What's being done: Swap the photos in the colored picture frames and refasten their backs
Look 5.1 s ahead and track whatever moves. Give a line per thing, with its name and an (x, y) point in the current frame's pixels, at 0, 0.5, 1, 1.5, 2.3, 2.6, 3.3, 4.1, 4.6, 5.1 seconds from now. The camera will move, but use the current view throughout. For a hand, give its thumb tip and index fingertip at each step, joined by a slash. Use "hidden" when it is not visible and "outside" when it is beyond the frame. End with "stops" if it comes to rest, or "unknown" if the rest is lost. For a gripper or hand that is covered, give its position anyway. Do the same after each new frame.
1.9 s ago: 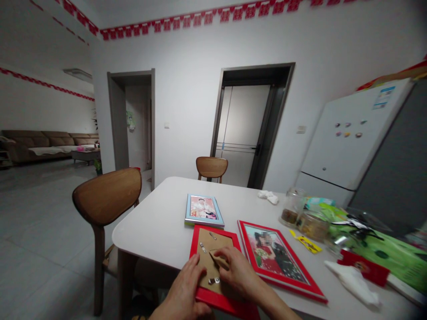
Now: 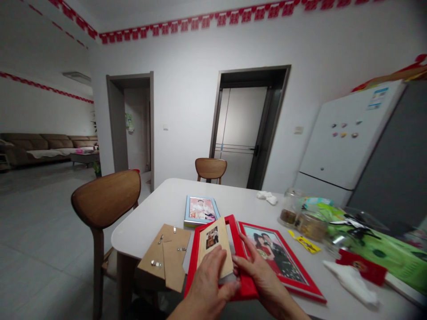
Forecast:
red picture frame: (217, 260) (218, 268) stops
purple wedding photo with cream back: (215, 247) (187, 247) (189, 257) (191, 257) (210, 256) (218, 237) (224, 264) (221, 261) (220, 259) hidden
left hand: (233, 286)/(226, 251) (180, 256)/(176, 236) (174, 267)/(170, 248) (176, 267)/(173, 249) (203, 257)/(200, 233) (232, 270)/(226, 236) (213, 317)/(209, 274) (202, 313)/(208, 282) (202, 312)/(208, 286) (203, 308)/(211, 280)
right hand: (234, 252)/(241, 235) (244, 275)/(240, 254) (243, 275)/(238, 266) (226, 274)/(224, 271) (215, 257)/(212, 247) (226, 242)/(215, 240) (239, 268)/(229, 250) (237, 264)/(226, 247) (233, 262)/(224, 247) unknown

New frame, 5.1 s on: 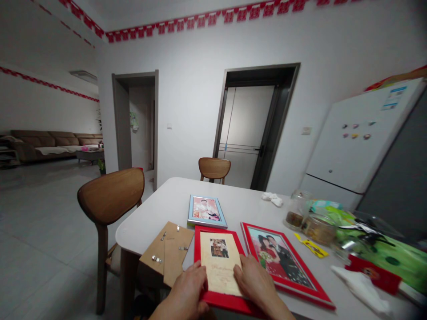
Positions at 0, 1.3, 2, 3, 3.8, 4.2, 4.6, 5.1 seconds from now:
red picture frame: (223, 268) (219, 266) (219, 266) (211, 262) stops
brown backing board with stand: (168, 252) (168, 240) (217, 261) (210, 257) (208, 257) (208, 256) (209, 258) (209, 260)
left hand: (207, 307)/(215, 279) (176, 249)/(184, 243) (212, 284)/(216, 286) (209, 306)/(203, 281) (208, 309)/(201, 286) (206, 310)/(201, 286) (210, 308)/(203, 287) (207, 309)/(204, 284)

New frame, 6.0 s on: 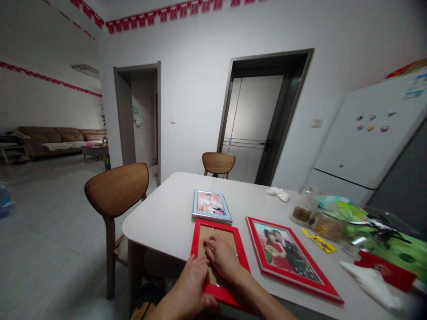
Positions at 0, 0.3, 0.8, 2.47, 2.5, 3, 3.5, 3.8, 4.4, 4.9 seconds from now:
red picture frame: (220, 258) (219, 261) (219, 260) (246, 230) (247, 228) (294, 245) (285, 246) stops
brown backing board with stand: (218, 253) (218, 255) (218, 255) (219, 219) (215, 216) hidden hidden hidden hidden hidden
purple wedding photo with cream back: hidden hidden hidden (251, 227) (253, 225) (293, 242) (283, 244) stops
light blue picture frame: (211, 204) (211, 204) (211, 204) (211, 204) (211, 204) (211, 204) (211, 204) (211, 204) (205, 212) (223, 257)
pink wedding photo with cream back: (211, 204) (211, 204) (211, 204) (211, 204) (211, 204) (211, 204) (211, 204) (211, 204) (205, 212) hidden
left hand: (217, 308)/(215, 278) (218, 313)/(215, 281) (216, 309)/(216, 281) (256, 262)/(237, 234) (257, 258)/(237, 230) (271, 261)/(267, 250) (255, 264)/(253, 251) (222, 240)/(219, 231) (206, 221)/(205, 219) (232, 295)/(242, 276)

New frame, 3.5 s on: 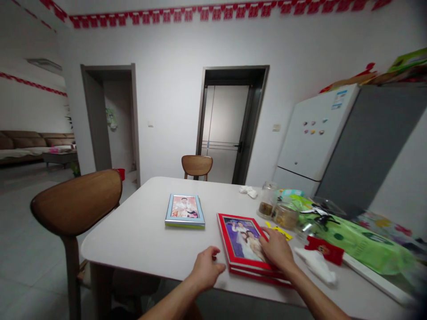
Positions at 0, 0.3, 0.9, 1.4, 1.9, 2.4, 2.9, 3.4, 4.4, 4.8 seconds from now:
light blue picture frame: (185, 209) (185, 209) (174, 219) (189, 265) (185, 276) (183, 274) (183, 271) (183, 270) stops
brown backing board with stand: hidden hidden hidden (189, 261) (185, 271) (184, 269) (182, 267) (184, 265) (185, 259) (183, 256)
pink wedding photo with cream back: (185, 208) (185, 208) (174, 218) hidden hidden hidden hidden hidden hidden hidden
left hand: (222, 265)/(221, 252) (193, 245)/(190, 236) (174, 228)/(174, 226) (195, 305)/(206, 281) outside/(206, 315) outside/(170, 303) outside/(172, 297) outside/(173, 295) (168, 313)/(174, 288) (167, 293)/(168, 266)
right hand: (254, 231)/(251, 225) (197, 229)/(194, 219) (178, 240)/(175, 232) (206, 251)/(199, 243) (209, 270)/(203, 253) (202, 256)/(198, 260) (180, 282)/(174, 273) (168, 256)/(168, 259) (187, 271)/(187, 250) (190, 265)/(185, 246)

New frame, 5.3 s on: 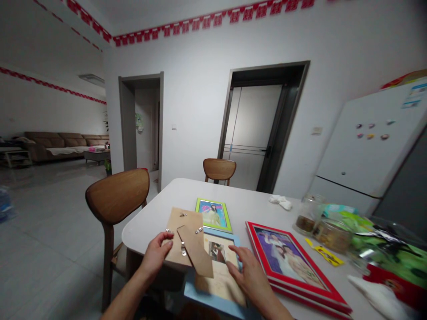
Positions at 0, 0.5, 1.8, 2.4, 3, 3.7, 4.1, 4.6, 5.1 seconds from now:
brown backing board with stand: (185, 238) (170, 247) (167, 246) stops
pink wedding photo with cream back: (219, 268) (218, 266) (197, 272) (195, 241) (230, 269) (224, 266) (216, 266) stops
left hand: (174, 242)/(175, 239) (171, 251)/(172, 239) (170, 276)/(175, 257) (179, 256)/(186, 253) (201, 288)/(198, 260) (201, 318)/(207, 288) outside/(204, 297) (197, 319)/(206, 293) (199, 317)/(210, 293)
right hand: (230, 263)/(227, 249) (244, 269)/(244, 247) (240, 277)/(236, 261) (234, 270)/(232, 255) (242, 256)/(234, 244) (236, 255)/(230, 245) (229, 260)/(229, 259) stops

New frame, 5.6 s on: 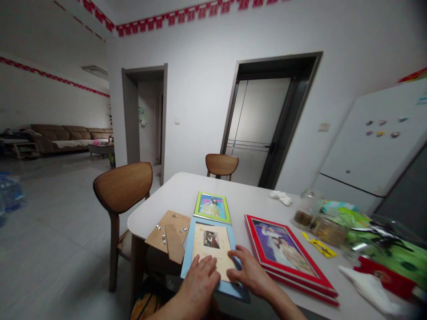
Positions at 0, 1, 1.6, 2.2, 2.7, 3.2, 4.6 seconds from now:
brown backing board with stand: (169, 234) (169, 234) (169, 234) (168, 229) (210, 250) (211, 248) (212, 252)
left hand: (214, 284)/(222, 279) (211, 297)/(218, 273) (202, 293)/(209, 270) (155, 244)/(159, 236) (202, 272)/(201, 266) (207, 291)/(205, 271) (204, 286)/(203, 270)
right hand: (232, 267)/(229, 251) (214, 241)/(217, 238) (208, 245)/(207, 238) (171, 243)/(170, 229) (225, 270)/(218, 259) (223, 273)/(217, 262) (229, 248)/(226, 248)

